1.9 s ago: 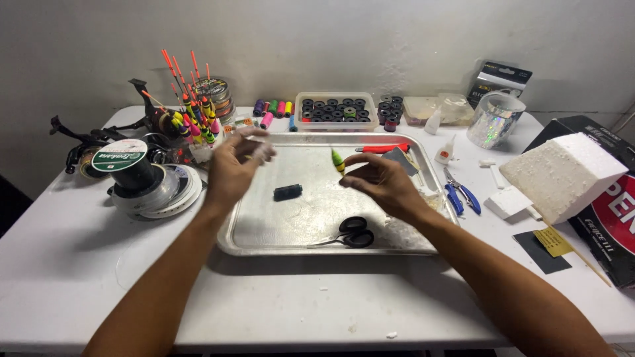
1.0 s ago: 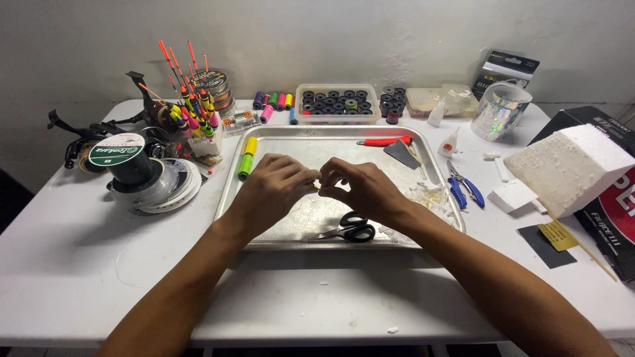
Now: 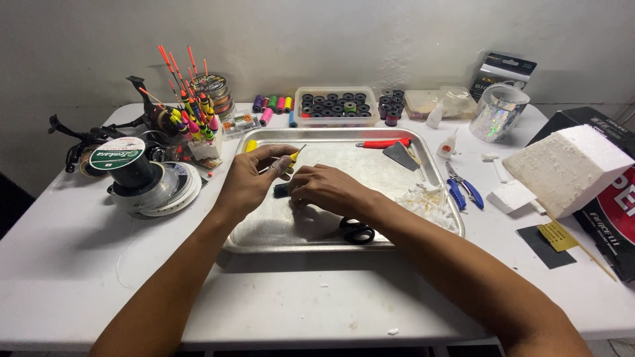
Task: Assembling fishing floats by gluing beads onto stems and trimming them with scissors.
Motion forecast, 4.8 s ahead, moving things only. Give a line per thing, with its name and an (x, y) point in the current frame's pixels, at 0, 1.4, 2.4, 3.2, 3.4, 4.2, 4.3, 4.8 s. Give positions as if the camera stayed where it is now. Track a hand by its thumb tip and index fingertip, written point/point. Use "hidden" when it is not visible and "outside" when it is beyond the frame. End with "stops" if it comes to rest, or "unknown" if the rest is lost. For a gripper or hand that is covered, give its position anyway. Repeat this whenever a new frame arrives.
green and yellow fishing float: (292, 159) (309, 178) (316, 178) (318, 186) (317, 186) (319, 188) (317, 186) (316, 182)
left hand: (290, 157)/(295, 147) (308, 173)/(316, 160) (314, 176)/(315, 165) (323, 181)/(319, 174) (322, 181)/(317, 176) (322, 176)/(325, 176) (321, 175)/(324, 174) (318, 171)/(328, 167)
right hand: (299, 205)/(298, 204) (351, 172)/(346, 173) (330, 196)/(328, 188) (333, 186)/(331, 177) (329, 192)/(326, 183) (337, 184)/(334, 177) (338, 183)/(335, 176) (343, 175)/(342, 169)

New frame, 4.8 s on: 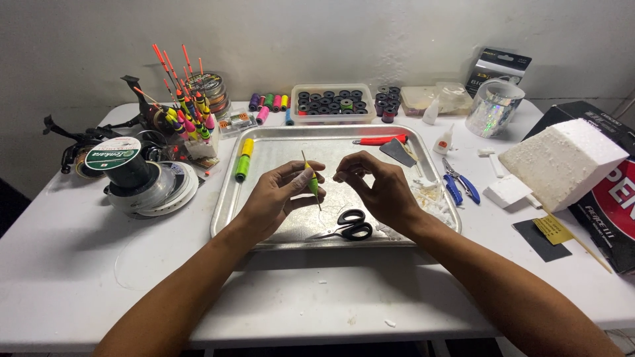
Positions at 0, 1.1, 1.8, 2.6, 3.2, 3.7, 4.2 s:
green and yellow fishing float: (312, 180) (304, 166) stops
black-handled scissors: (344, 229) (344, 229) (373, 211) (336, 198) (334, 201) stops
left hand: (313, 169)/(323, 166) (301, 170)/(305, 155) (297, 170)/(302, 153) (301, 169)/(305, 150) stops
right hand: (338, 174)/(337, 168) (379, 204)/(368, 192) (377, 217)/(351, 200) (332, 204)/(322, 200) (325, 209)/(322, 198) stops

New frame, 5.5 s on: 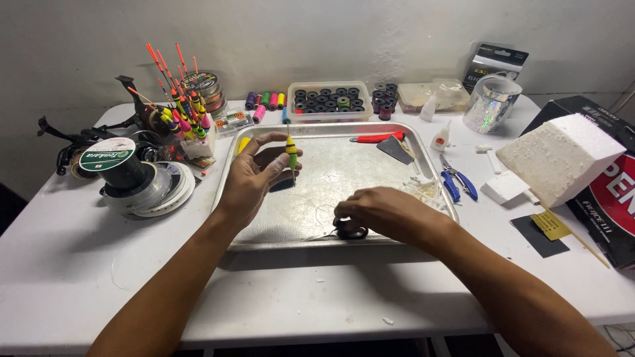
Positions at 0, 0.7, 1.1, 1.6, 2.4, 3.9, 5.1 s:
green and yellow fishing float: (292, 154) (329, 181) (333, 175) (331, 178) (220, 119) (186, 119) hidden
left hand: (286, 157)/(286, 136) (322, 189)/(324, 165) (325, 199)/(326, 179) (325, 199)/(326, 176) (228, 129)/(230, 112) (189, 127)/(187, 101) (187, 121)/(190, 110)
right hand: (350, 226)/(348, 221) (332, 175)/(327, 168) (339, 166)/(332, 156) (340, 172)/(339, 165) (344, 172)/(338, 156) (339, 190)/(337, 187) (339, 195)/(340, 192)

